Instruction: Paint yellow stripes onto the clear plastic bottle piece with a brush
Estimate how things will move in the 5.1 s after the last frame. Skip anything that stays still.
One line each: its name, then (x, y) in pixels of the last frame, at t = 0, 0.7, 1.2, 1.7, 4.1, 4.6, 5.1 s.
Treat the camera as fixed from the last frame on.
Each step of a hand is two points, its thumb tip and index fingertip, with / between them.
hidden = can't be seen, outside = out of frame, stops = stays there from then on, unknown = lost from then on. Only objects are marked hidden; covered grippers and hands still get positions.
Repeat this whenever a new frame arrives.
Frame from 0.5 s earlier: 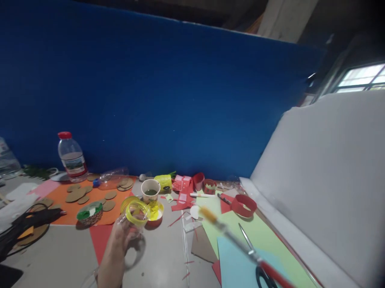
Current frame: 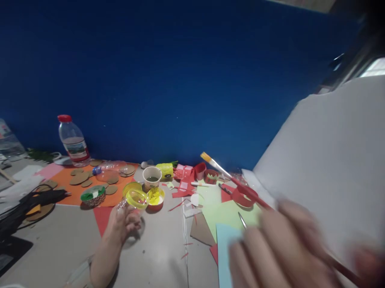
clear plastic bottle piece with yellow rim: (134, 206) (140, 209) (139, 209) (139, 209) (146, 211) (145, 214) (144, 218)
red-handled paintbrush: hidden (199, 194) (198, 210) (172, 222) hidden hidden (189, 243)
left hand: (129, 204)/(134, 202) (133, 200)/(142, 201) (129, 198)/(140, 209) (127, 204)/(143, 210) (143, 211)/(143, 207) (143, 214)/(139, 207) (142, 215)/(138, 212)

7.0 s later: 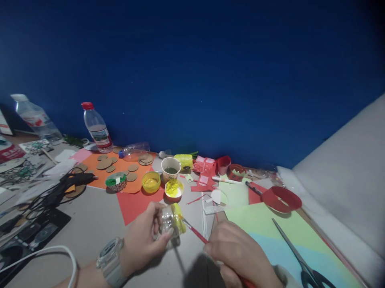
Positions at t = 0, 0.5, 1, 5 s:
clear plastic bottle piece with yellow rim: (172, 220) (174, 224) (173, 226) (161, 207)
red-handled paintbrush: (223, 258) (224, 257) (222, 254) (216, 249)
left hand: (171, 230)/(166, 214) (173, 234)/(168, 215) (172, 234)/(168, 217) (152, 196)/(155, 207)
right hand: (223, 270)/(210, 264) (226, 259)/(214, 264) (227, 261)/(214, 263) (200, 241)/(192, 242)

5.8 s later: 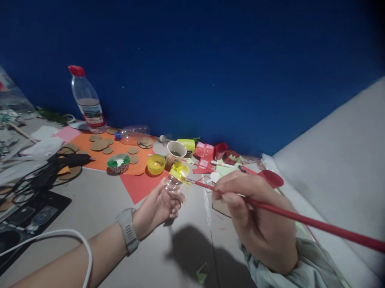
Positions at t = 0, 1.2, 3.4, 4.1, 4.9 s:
clear plastic bottle piece with yellow rim: (176, 178) (179, 183) (190, 201) (189, 198) (189, 198)
red-handled paintbrush: (259, 204) (243, 189) (218, 161) (219, 157) (227, 159)
left hand: (168, 179)/(178, 191) (172, 180)/(179, 192) (186, 204)/(183, 182) (187, 197)/(180, 179) (186, 197)/(181, 178)
right hand: (218, 192)/(220, 197) (213, 178)/(215, 188) (193, 164)/(195, 172) (196, 160)/(198, 170) (199, 160)/(203, 170)

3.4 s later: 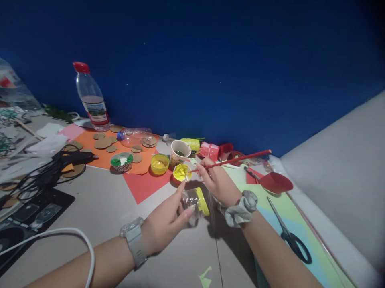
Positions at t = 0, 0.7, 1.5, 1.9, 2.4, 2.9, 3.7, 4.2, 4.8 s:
clear plastic bottle piece with yellow rim: (195, 203) (194, 200) (194, 200) (193, 197) (193, 199) (193, 199) (193, 199) (188, 194) (171, 177)
red-handled paintbrush: (226, 162) (226, 159) (235, 161) (234, 162) (238, 171) (230, 167) (245, 166) (248, 154) (244, 215)
left hand: (191, 207)/(187, 184) (192, 200)/(184, 180) (191, 200)/(185, 179) (191, 198)/(184, 178) (191, 197)/(184, 178) (191, 199)/(185, 177) (190, 198)/(183, 177) (179, 189)/(182, 184) (162, 178)/(170, 181)
right hand: (198, 165)/(200, 173) (202, 161)/(204, 171) (206, 161)/(209, 171) (205, 164)/(206, 169) (203, 167)/(204, 174) (202, 168)/(203, 175) (205, 165)/(207, 173) (243, 142)/(244, 158) (221, 200)/(221, 207)

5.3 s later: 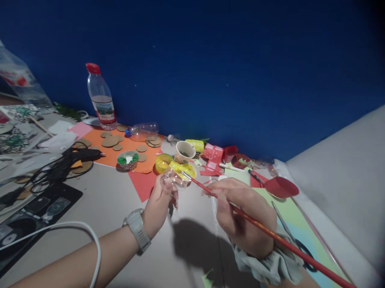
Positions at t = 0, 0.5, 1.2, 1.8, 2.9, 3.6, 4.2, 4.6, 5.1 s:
red-handled paintbrush: (244, 215) (240, 215) (239, 215) (236, 220) (236, 220) (238, 224) (239, 221) (238, 222) (241, 219)
left hand: (169, 180)/(174, 177) (167, 177)/(174, 180) (162, 172)/(172, 176) (169, 176)/(173, 177) (174, 178)/(174, 176) (167, 172)/(175, 178) (167, 170)/(177, 182) (167, 170)/(179, 183) (168, 171)/(184, 183)
right hand: (217, 197)/(217, 205) (217, 199)/(215, 205) (219, 198)/(215, 204) (219, 200)/(213, 206) (216, 201)/(208, 203) (218, 202)/(214, 214) (217, 201)/(211, 207) stops

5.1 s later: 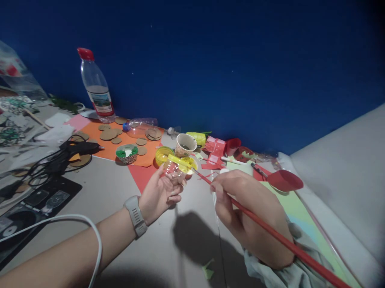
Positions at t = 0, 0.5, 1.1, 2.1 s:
clear plastic bottle piece with yellow rim: (176, 170) (174, 169) (172, 169) (164, 169)
red-handled paintbrush: (247, 213) (246, 219) (250, 217) (257, 205)
left hand: (168, 164)/(184, 176) (168, 162)/(182, 176) (167, 161)/(176, 176) (174, 176)/(172, 176)
right hand: (219, 190)/(214, 201) (222, 195)/(217, 205) (223, 194)/(219, 205) (220, 193)/(228, 196)

